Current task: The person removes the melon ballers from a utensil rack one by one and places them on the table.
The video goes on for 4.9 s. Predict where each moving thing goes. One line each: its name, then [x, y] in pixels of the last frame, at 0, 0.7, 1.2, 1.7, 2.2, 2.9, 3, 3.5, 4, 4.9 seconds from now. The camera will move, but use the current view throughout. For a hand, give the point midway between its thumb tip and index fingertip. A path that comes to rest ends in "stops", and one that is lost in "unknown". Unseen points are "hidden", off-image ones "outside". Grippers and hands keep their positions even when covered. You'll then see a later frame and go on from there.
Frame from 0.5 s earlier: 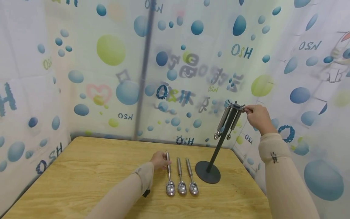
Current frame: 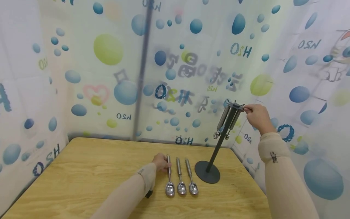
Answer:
large steel scoop: [170, 176] [169, 175] [180, 174] stops
left hand: [167, 165] [167, 166] [166, 160] [182, 141] [197, 132] [209, 122] [211, 121] [220, 117] stops
right hand: [241, 109] [241, 109] [242, 108] [242, 107] [242, 107] [241, 107] [241, 107] [241, 107] [241, 107] [238, 101]

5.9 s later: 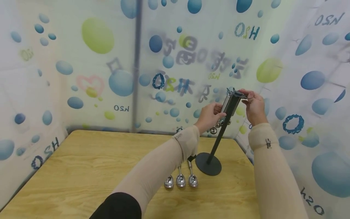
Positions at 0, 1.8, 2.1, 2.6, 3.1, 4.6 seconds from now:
small steel melon baller: [221, 112] [226, 116] [226, 116] [229, 118] [229, 117] [226, 116]
left hand: [223, 110] [229, 115] stops

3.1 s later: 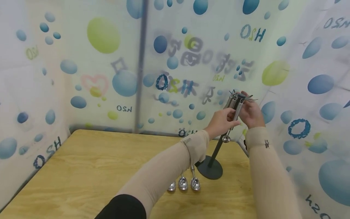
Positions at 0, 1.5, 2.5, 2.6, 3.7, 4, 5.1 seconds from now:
small steel melon baller: [234, 120] [231, 119] [207, 125] [205, 125] [185, 129] [178, 131] [162, 140]
left hand: [237, 118] [235, 118] [209, 123] [208, 123] [187, 126] [180, 129] [164, 137]

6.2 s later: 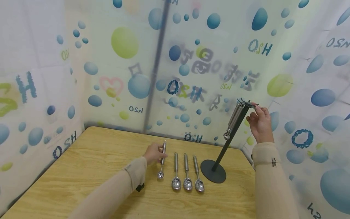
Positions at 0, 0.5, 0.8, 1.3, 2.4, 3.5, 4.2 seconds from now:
small steel melon baller: [163, 159] [162, 165] [163, 167] [163, 168] stops
left hand: [163, 152] [162, 157] [161, 158] [162, 162] [162, 161] [177, 141] [191, 136]

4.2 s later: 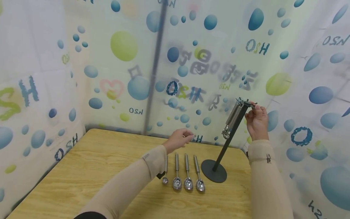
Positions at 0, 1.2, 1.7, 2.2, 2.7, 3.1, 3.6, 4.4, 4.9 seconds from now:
left hand: [191, 136] [221, 123] [227, 120] [232, 118] [235, 117] [235, 118] [234, 117] [235, 118] [236, 119]
right hand: [252, 106] [250, 105] [249, 105] [249, 105] [249, 105] [251, 104] [252, 104] [248, 101] [251, 99]

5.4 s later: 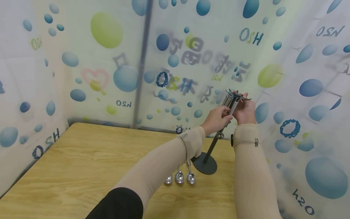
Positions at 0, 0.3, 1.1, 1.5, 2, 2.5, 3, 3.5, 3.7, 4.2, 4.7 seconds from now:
small steel melon baller: [228, 118] [230, 118] [230, 118] [229, 118] [230, 117] [227, 118] [218, 117] [204, 118] [201, 118] [192, 117] [184, 117]
left hand: [230, 114] [230, 114] [231, 114] [231, 113] [230, 113] [228, 113] [220, 113] [204, 113] [201, 113] [193, 113] [184, 113]

